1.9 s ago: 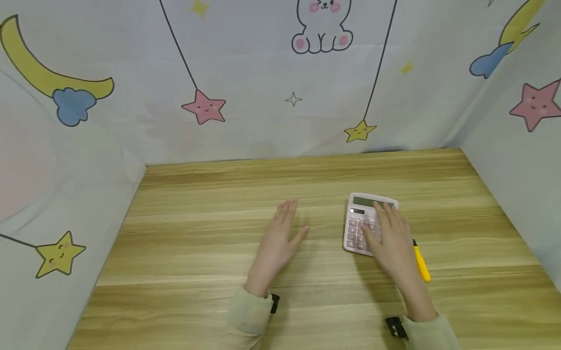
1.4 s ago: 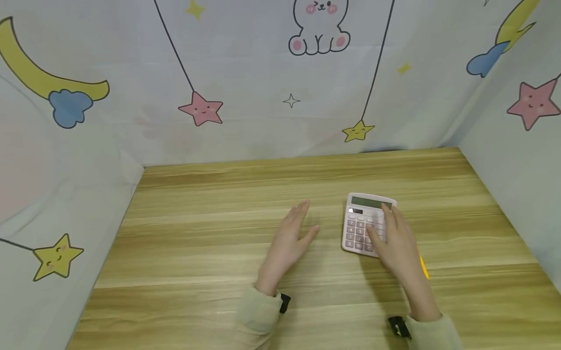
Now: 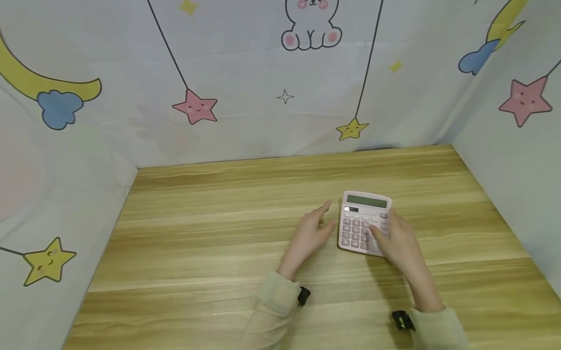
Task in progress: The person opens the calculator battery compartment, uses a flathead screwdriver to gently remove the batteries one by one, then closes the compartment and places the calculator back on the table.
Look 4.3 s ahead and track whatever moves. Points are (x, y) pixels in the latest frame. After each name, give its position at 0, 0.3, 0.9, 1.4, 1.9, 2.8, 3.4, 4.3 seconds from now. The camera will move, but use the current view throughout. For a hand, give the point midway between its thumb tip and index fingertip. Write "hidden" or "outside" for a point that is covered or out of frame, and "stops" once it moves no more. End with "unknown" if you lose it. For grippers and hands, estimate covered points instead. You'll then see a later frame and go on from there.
left hand: (327, 210) (330, 209) (335, 211) (339, 212) (341, 215) (342, 215) (342, 212) (342, 208)

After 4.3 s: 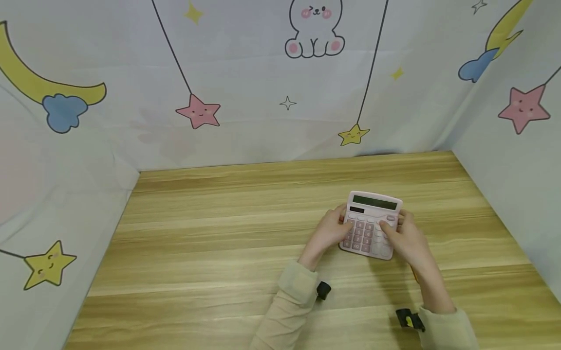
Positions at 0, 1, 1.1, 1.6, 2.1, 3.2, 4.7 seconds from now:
pink calculator: (370, 225) (371, 222) (371, 222) (372, 219) (373, 216) stops
right hand: (382, 214) (386, 209) (388, 207) (393, 204) (395, 203) (398, 206) (393, 209)

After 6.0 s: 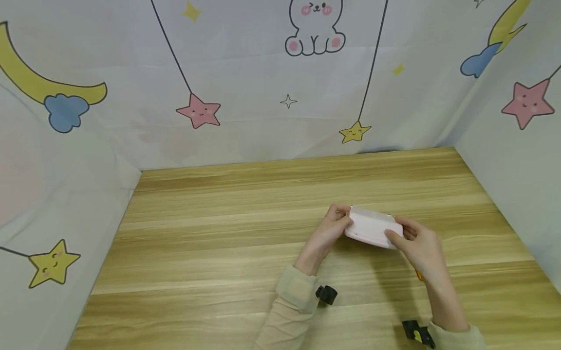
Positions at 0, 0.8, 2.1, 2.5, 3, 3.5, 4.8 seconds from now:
left hand: (347, 214) (345, 220) (348, 227) stops
right hand: (382, 222) (379, 229) (379, 236) (378, 238) (378, 239) (378, 240) (365, 236)

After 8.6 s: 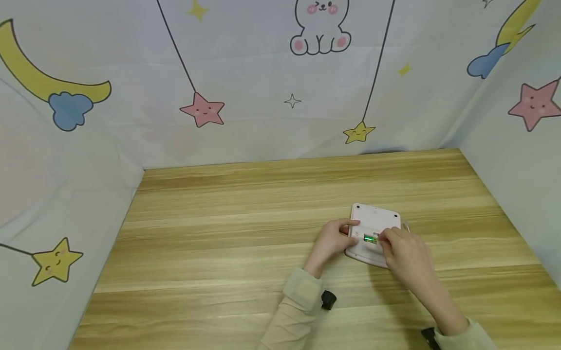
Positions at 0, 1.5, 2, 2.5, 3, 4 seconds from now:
pink battery cover: (373, 247) (363, 270) (362, 274) stops
right hand: (373, 241) (361, 260) (359, 265) (358, 265) (358, 265) (371, 253)

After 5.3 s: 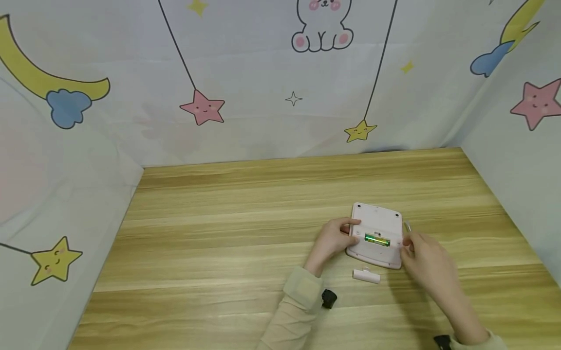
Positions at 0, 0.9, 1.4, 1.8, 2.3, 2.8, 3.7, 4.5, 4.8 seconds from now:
yellow-handled screwdriver: (409, 228) (409, 228) (419, 255) (418, 255) (419, 255) (419, 255) (426, 248) stops
right hand: (396, 247) (405, 247) (407, 247) (409, 252) (411, 255) (412, 254) (418, 246) stops

